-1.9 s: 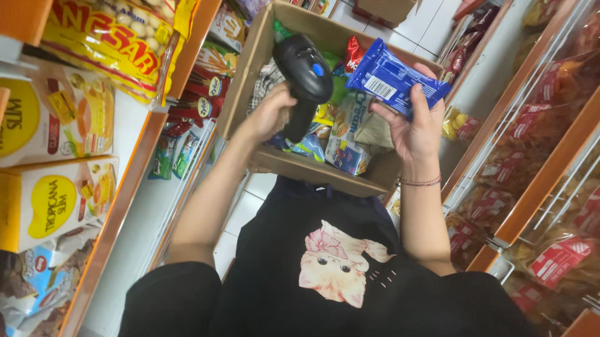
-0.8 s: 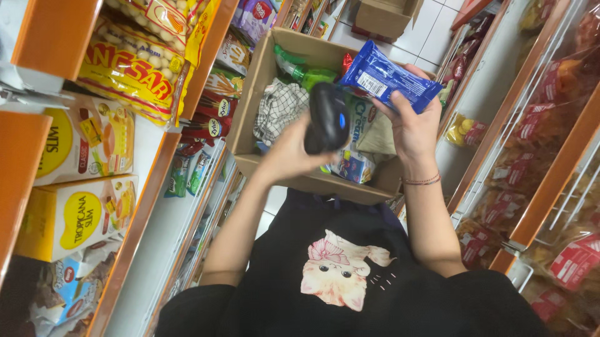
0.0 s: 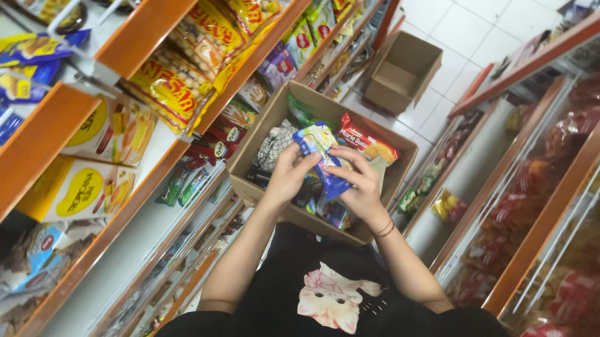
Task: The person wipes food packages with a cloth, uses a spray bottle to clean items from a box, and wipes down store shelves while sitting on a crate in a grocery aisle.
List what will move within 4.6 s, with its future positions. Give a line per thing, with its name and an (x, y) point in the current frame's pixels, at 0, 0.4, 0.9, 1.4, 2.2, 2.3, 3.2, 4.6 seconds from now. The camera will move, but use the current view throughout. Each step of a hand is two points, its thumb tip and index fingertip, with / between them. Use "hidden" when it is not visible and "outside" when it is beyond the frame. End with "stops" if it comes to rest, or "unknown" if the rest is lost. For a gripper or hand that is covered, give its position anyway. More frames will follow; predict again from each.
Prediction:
blue cheddar cheese packet: (323, 159) (292, 163) (216, 184) (97, 203) outside outside outside outside
left hand: (317, 156)/(321, 147) (282, 170)/(275, 151) (205, 234)/(151, 192) (64, 310)/outside outside outside outside (202, 218)/(199, 203)
right hand: (327, 180)/(327, 164) (330, 167)/(319, 144) (240, 208)/(234, 177) (120, 250)/(118, 209) outside outside outside (250, 184)/(249, 170)

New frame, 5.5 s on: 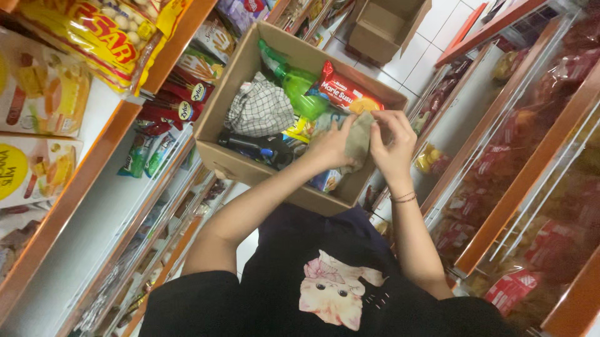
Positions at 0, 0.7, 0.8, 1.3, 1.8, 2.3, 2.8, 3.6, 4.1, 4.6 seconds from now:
beige cloth: (354, 139) (293, 123) stops
cardboard box of groceries and supplies: (298, 117) (298, 117) (298, 117) (298, 136) (312, 138) (305, 166) (246, 227) (160, 318) (179, 325) (186, 326)
left hand: (353, 161)/(353, 116) (287, 125)/(283, 91) (262, 111)/(253, 78) (231, 98)/(217, 83) (230, 97)/(226, 97) (199, 149)/(193, 139) (163, 295)/(156, 291) outside outside outside
right hand: (376, 122)/(375, 113) (368, 125)/(376, 116) (374, 132)/(390, 133) (370, 160)/(375, 168) (392, 151)/(394, 160) (401, 153)/(404, 160) (336, 144)/(352, 142) (164, 221)/(175, 206) (156, 264)/(160, 251) (152, 280)/(154, 268)

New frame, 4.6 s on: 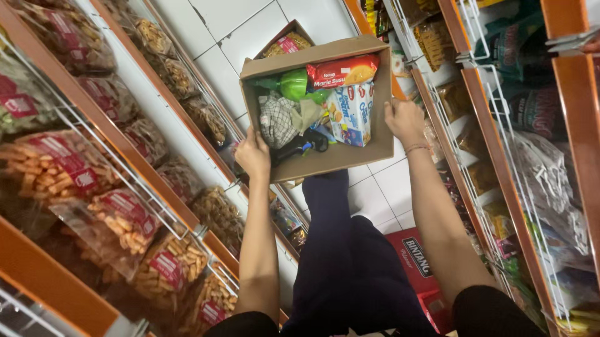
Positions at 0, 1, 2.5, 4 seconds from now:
cardboard box of groceries and supplies: (317, 110) (292, 115) (328, 194) (328, 194)
red Bintang crate: (436, 311) (436, 311) (436, 311) outside
left hand: (255, 133)/(251, 127) (366, 145)/(373, 133) outside/(386, 319) (353, 316)/(383, 329)
right hand: (385, 103)/(392, 110) (375, 146)/(376, 148) outside outside

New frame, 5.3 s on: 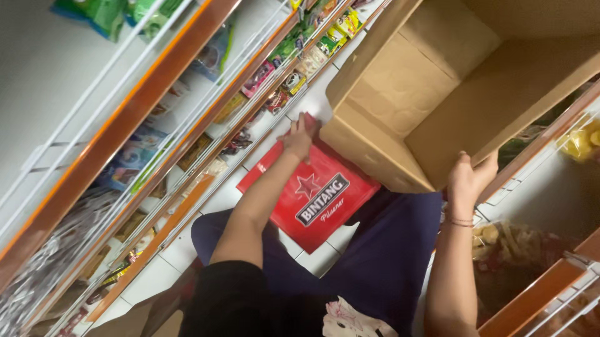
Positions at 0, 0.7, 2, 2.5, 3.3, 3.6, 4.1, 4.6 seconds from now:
cardboard box of groceries and supplies: (161, 309) (161, 309) (161, 309) (161, 309) (161, 309) (161, 309) (161, 309) outside
empty cardboard box: (459, 84) (519, 107) (451, 103) (441, 105) (470, 146) outside stops
red Bintang crate: (307, 187) outside stops
left hand: (306, 164)/(319, 122) (309, 178)/(314, 153) (345, 140)/(336, 124) (342, 140)/(322, 115) (379, 161)/(362, 127) (336, 306)/(319, 281) outside outside
right hand: (463, 153)/(476, 135) (466, 159)/(478, 146) (423, 161)/(434, 145) (409, 160)/(424, 145) (418, 172)/(428, 160) (375, 242)/(376, 231) outside outside

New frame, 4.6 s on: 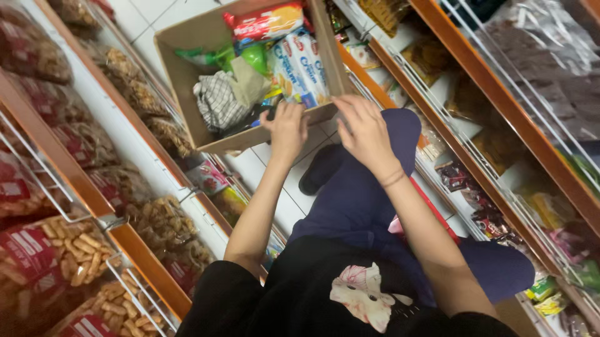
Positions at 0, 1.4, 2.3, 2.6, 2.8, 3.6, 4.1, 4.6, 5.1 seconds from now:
cardboard box of groceries and supplies: (251, 70) (252, 1) outside outside (182, 39) stops
green spray bottle: (234, 58) (234, 58) outside (266, 12) (273, 19) (347, 121) (346, 163) (399, 111) (455, 101)
left hand: (305, 117)/(302, 108) (266, 29)/(251, 34) outside outside (283, 7)/(270, 6) (345, 120)/(372, 86) (355, 147)/(369, 122) (430, 100)/(427, 71) (521, 69)/(517, 51)
right hand: (339, 123)/(335, 102) (332, 121)/(332, 114) (313, 116)/(317, 108) (321, 92)/(324, 76) (322, 97)/(349, 43) (446, 147)/(457, 117) (446, 137)/(455, 125) (464, 125)/(475, 114) (431, 123)/(479, 101)

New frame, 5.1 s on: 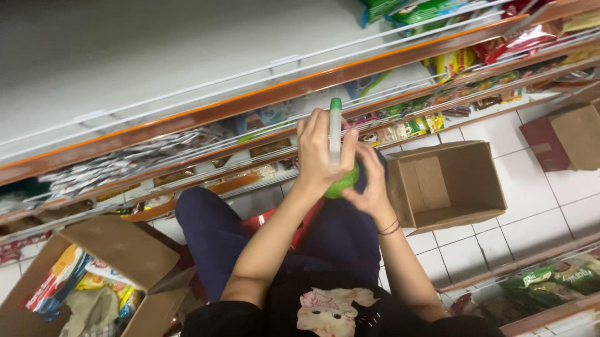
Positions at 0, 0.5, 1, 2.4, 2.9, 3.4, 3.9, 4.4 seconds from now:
green spray bottle: (339, 164) (366, 135) (329, 141) (123, 209) (116, 186) (137, 177) (188, 207) (251, 210)
left hand: (356, 132)/(343, 121) (394, 105)/(378, 92) (351, 114)/(332, 92) (74, 177)/(74, 176) (69, 154)/(65, 152) (107, 141)/(114, 144) (188, 185)/(179, 178) (269, 202)/(265, 182)
right hand: (339, 189)/(352, 146) (338, 159)/(377, 126) (301, 167)/(331, 131) (147, 241)/(139, 186) (146, 217)/(134, 166) (147, 212)/(150, 165) (179, 235)/(201, 192) (226, 224)/(250, 200)

